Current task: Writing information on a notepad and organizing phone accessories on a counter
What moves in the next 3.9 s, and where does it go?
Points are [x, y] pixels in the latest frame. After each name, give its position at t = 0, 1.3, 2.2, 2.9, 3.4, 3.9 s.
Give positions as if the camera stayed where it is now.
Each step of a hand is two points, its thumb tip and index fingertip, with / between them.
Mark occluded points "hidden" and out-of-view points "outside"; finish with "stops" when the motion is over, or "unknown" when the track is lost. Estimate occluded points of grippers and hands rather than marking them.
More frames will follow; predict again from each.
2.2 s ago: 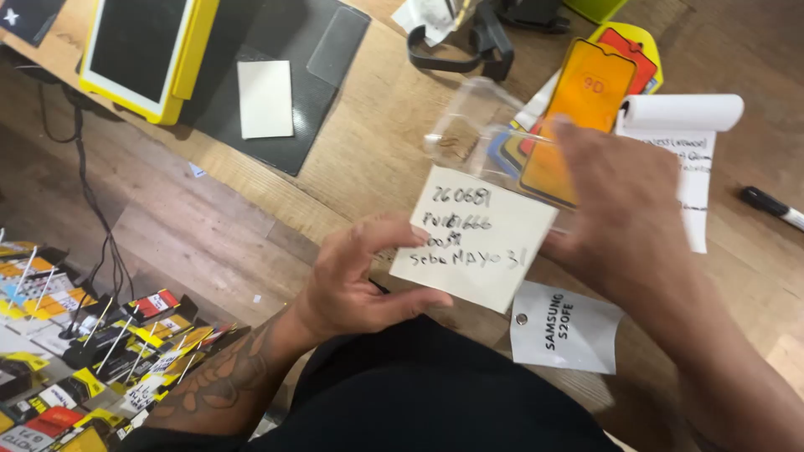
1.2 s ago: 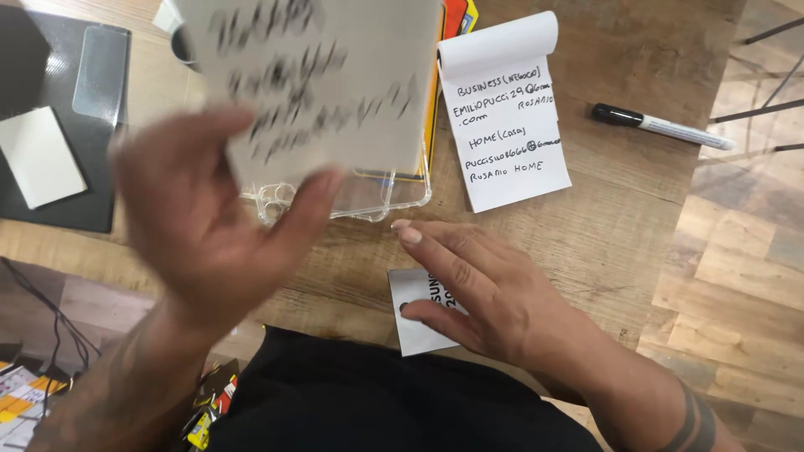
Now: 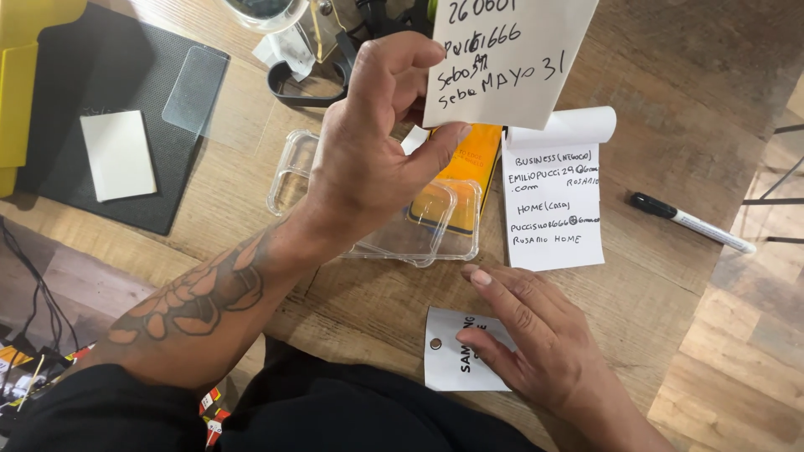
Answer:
white card with handwritten notes: [505, 56] [507, 49] [510, 83] [530, 96] [513, 110] [502, 117]
white marker with black tip: [691, 222] [691, 222] [691, 222] [641, 370] [550, 385] [586, 397]
left hand: [462, 128]/[431, 61] [461, 132]/[428, 63] [470, 148]/[455, 119] [463, 142]/[479, 107] [453, 147]/[479, 103] [431, 131]/[433, 118]
right hand: [459, 335]/[475, 274] [495, 289]/[506, 237] [702, 254]/[734, 216] [637, 372]/[629, 380] outside/[563, 405] [608, 448]/[600, 411]

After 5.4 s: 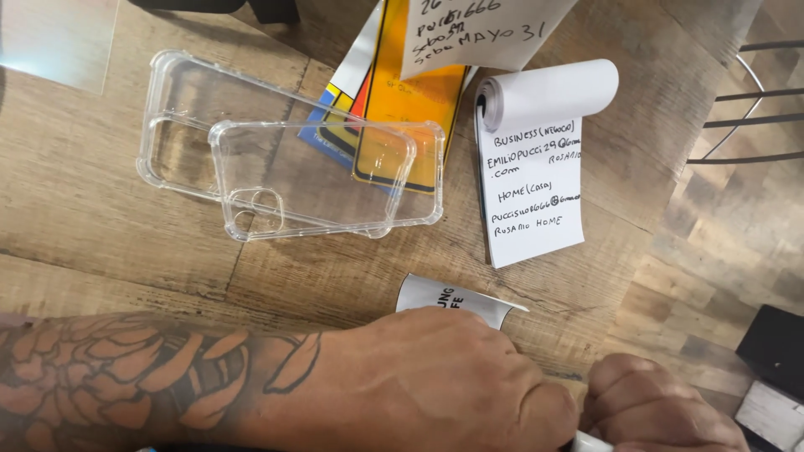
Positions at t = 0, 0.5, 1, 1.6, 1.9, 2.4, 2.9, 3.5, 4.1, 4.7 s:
white marker with black tip: [588, 443] [647, 351] [701, 265] [599, 245] [648, 235] [683, 244] [713, 239] [719, 236] [718, 236] [720, 242]
left hand: [526, 433]/[516, 417] [526, 404]/[514, 394] [504, 347]/[493, 323] [487, 322]/[482, 305] [491, 318]/[486, 306] [490, 326]/[487, 304] [496, 335]/[485, 305] stops
right hand: outside outside [667, 245]/[661, 215] [542, 214]/[560, 208] [609, 211]/[612, 200] [674, 231]/[668, 207] [717, 240]/[700, 200] [727, 239]/[700, 203] [726, 234]/[707, 197] [720, 234]/[707, 206]

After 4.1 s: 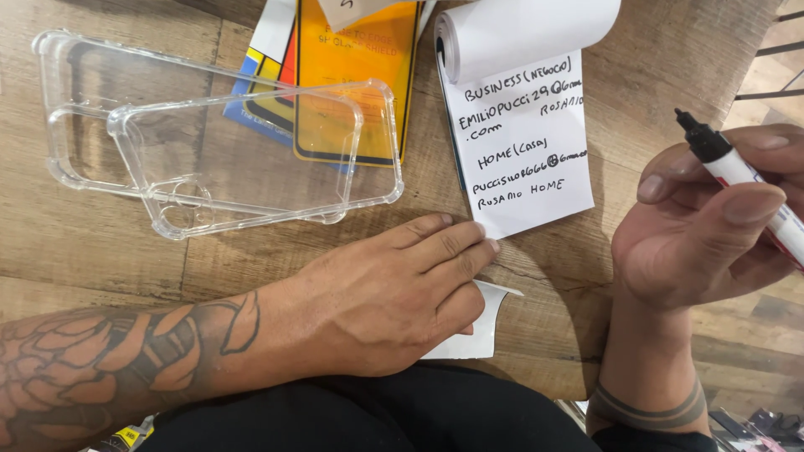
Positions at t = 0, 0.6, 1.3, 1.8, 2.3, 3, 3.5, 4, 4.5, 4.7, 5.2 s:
white marker with black tip: [759, 198] [763, 206] [613, 292] [594, 293] [592, 292] [603, 292] [600, 289] [598, 288] [628, 288] stops
right hand: [768, 196]/[747, 145] [761, 196]/[748, 157] [548, 257]/[566, 246] [525, 256]/[547, 249] [522, 255]/[542, 249] [533, 254]/[554, 248] [529, 253]/[549, 247] [530, 252]/[549, 247] [554, 252]/[571, 244] stops

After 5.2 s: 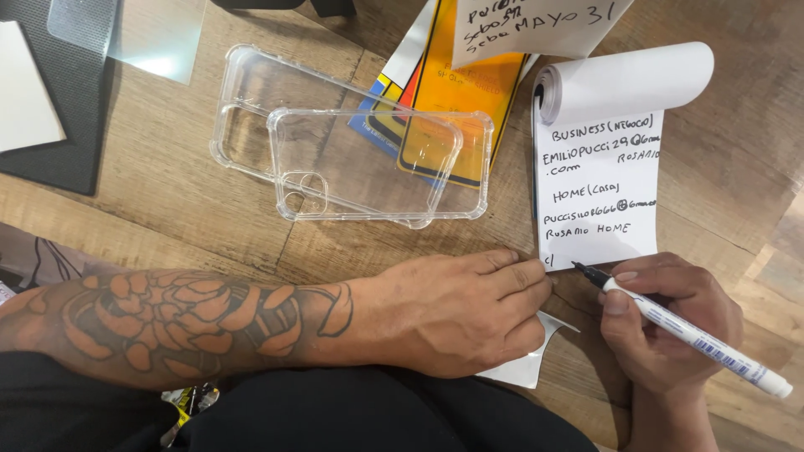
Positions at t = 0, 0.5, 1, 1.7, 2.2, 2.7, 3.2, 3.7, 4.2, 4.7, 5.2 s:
white marker with black tip: [682, 329] [683, 327] [681, 324] [660, 332] [654, 332] [669, 336] [669, 334] [691, 334] [748, 344] [751, 338] [685, 340]
white Samsung S20FE label: [525, 359] [525, 359] [525, 359] [525, 359] [525, 359] [525, 359] [525, 359] [525, 359] [598, 275] [641, 215] [652, 163]
left hand: [530, 329]/[517, 320] [531, 331]/[517, 321] [529, 333]/[517, 321] [534, 329]/[516, 317] [532, 331]/[518, 316] [535, 331]/[517, 317] [536, 330]/[518, 318] [525, 340]/[512, 328] [560, 290]/[607, 243] [664, 177]/[692, 166] [677, 99]/[665, 115]
right hand: [610, 284]/[629, 282] [610, 284]/[630, 281] [609, 281]/[629, 278] [594, 283]/[616, 281] [589, 283]/[611, 283] [596, 286]/[615, 288] [603, 282]/[620, 286] [625, 290]/[642, 287] [697, 293]/[701, 274] [717, 287]/[707, 265] [630, 301]/[640, 293]

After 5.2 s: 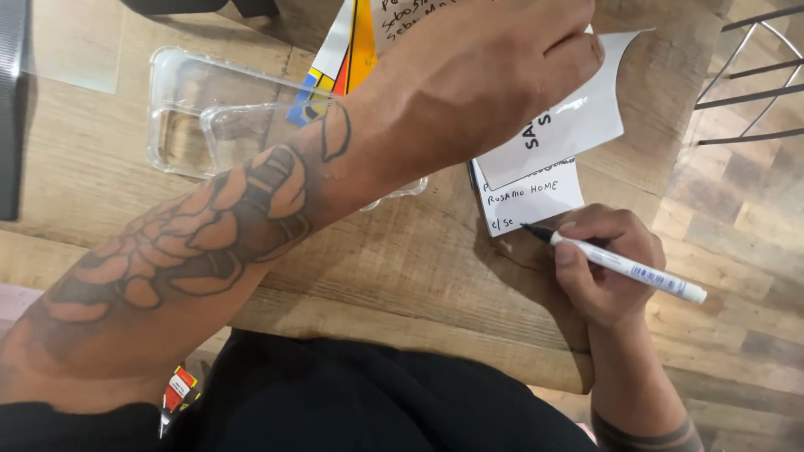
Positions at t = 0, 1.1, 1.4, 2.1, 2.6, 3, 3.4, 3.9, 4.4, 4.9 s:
white marker with black tip: [613, 261] [633, 247] [628, 250] [637, 250] [640, 250] [634, 249] [618, 250] [619, 248] [626, 247] [620, 253]
white Samsung S20FE label: [559, 113] [548, 128] [555, 123] [559, 127] [556, 129] [552, 137] [552, 145] stops
left hand: [562, 50]/[555, 63] [568, 84]/[571, 74] [561, 81]/[569, 74] [574, 86]/[572, 83] [572, 92]/[576, 85] [567, 91]/[576, 87] [569, 102]/[578, 97] [576, 109]/[574, 101] stops
right hand: [565, 238]/[572, 231] [580, 235]/[587, 224] [579, 236]/[583, 226] [583, 236]/[585, 227] [588, 236]/[589, 226] [578, 234]/[585, 226] [563, 236]/[571, 225] [564, 232]/[574, 226] stops

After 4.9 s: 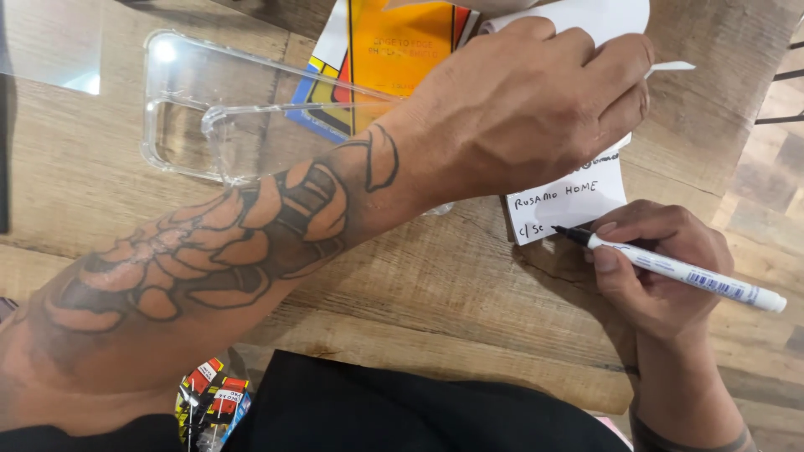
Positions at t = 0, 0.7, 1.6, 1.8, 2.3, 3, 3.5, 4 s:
white Samsung S20FE label: [593, 141] [663, 65] stops
left hand: [623, 100]/[621, 90] [629, 93]/[615, 86] [628, 92]/[607, 91] [630, 95]/[610, 92] [631, 92]/[611, 89] [634, 93]/[616, 75] [633, 92]/[612, 86] [634, 91]/[618, 73]

